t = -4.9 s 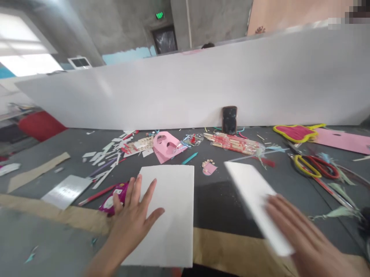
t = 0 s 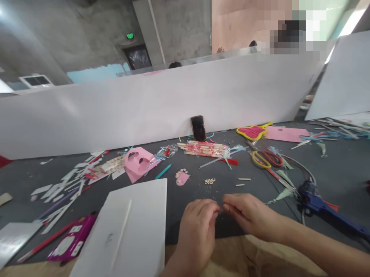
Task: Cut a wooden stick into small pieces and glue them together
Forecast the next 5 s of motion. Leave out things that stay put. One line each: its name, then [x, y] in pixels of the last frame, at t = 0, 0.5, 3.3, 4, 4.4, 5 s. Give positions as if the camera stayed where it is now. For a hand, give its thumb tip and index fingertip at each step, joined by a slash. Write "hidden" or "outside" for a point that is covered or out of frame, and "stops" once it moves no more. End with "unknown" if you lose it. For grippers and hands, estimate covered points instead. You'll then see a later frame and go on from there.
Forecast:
scissors with yellow and red handles: [260, 155] [260, 155] [369, 264] [308, 251] [244, 236] [238, 232]
short wooden stick piece: [220, 209] [256, 195] [256, 195] [251, 208] [213, 211] [208, 209]
left hand: [213, 211]/[218, 210] [187, 221]/[190, 213] [245, 205]/[245, 199] [250, 206]/[248, 210] [217, 212]/[213, 204] [208, 207]/[205, 210]
right hand: [225, 202]/[233, 214] [270, 186]/[264, 178] outside/[331, 238] [300, 274]/[295, 234] [246, 260]/[240, 224] [236, 255]/[234, 221]

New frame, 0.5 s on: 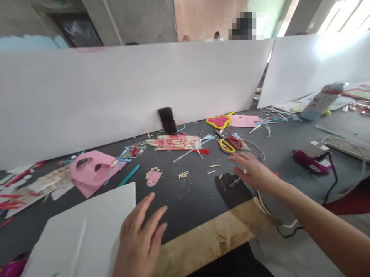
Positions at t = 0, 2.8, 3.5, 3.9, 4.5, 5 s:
scissors with yellow and red handles: [227, 142] [295, 210] [261, 214] [214, 218] [209, 216] [205, 215]
short wooden stick piece: [221, 177] [221, 177] [220, 191] [185, 204] [179, 205] [183, 203]
left hand: [159, 222]/[163, 211] [215, 189]/[215, 183] [218, 190]/[217, 193] [188, 204]/[186, 196] [179, 202]/[177, 205] [184, 203]/[184, 203]
right hand: [234, 167]/[229, 161] [294, 223]/[274, 198] [256, 233]/[253, 203] [218, 237]/[211, 208] [209, 237]/[206, 207] [210, 231]/[203, 206]

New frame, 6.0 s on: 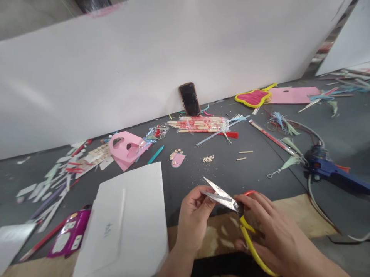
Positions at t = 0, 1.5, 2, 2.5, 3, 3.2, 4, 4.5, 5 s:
scissors with yellow and red handles: [240, 210] [244, 219] [243, 217] [245, 220] [244, 216] [243, 218] stops
short wooden stick piece: [216, 195] [221, 201] [220, 203] [223, 202] [221, 203] [223, 204] stops
left hand: [216, 194]/[216, 194] [218, 199]/[220, 203] [218, 204]/[221, 205] [221, 202]/[223, 204] [220, 204]/[226, 206] [220, 204]/[226, 208] [220, 209]/[226, 213] [217, 209]/[223, 210] [221, 209]/[224, 211]
right hand: [243, 230]/[235, 201] [247, 229]/[236, 203] [240, 239]/[237, 203] [247, 227]/[235, 205] [239, 238]/[236, 200] [239, 242]/[233, 203] [237, 244]/[232, 206] [237, 251]/[234, 205] [241, 234]/[233, 210]

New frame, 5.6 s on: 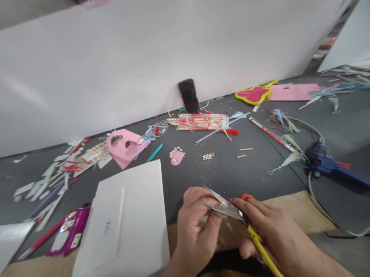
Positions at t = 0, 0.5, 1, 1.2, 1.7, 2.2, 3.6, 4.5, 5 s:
right hand: [239, 244]/[233, 204] [240, 265]/[232, 204] [238, 237]/[230, 208] [239, 231]/[232, 213] [237, 260]/[232, 203] [241, 231]/[233, 209] [232, 254]/[230, 202] [231, 246]/[229, 202] [236, 234]/[230, 209]

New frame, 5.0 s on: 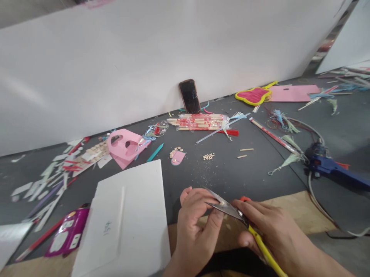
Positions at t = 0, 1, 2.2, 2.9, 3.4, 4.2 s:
right hand: [237, 233]/[231, 209] [235, 244]/[231, 204] [237, 260]/[232, 201] [238, 225]/[236, 210] [234, 254]/[232, 198] [233, 239]/[230, 201]

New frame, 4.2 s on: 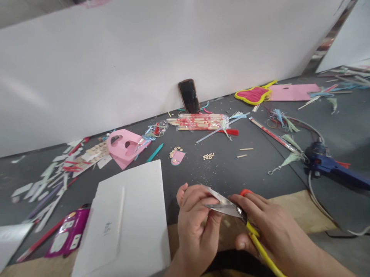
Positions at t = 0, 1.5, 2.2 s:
right hand: [233, 239]/[230, 201] [235, 231]/[230, 208] [232, 242]/[228, 203]

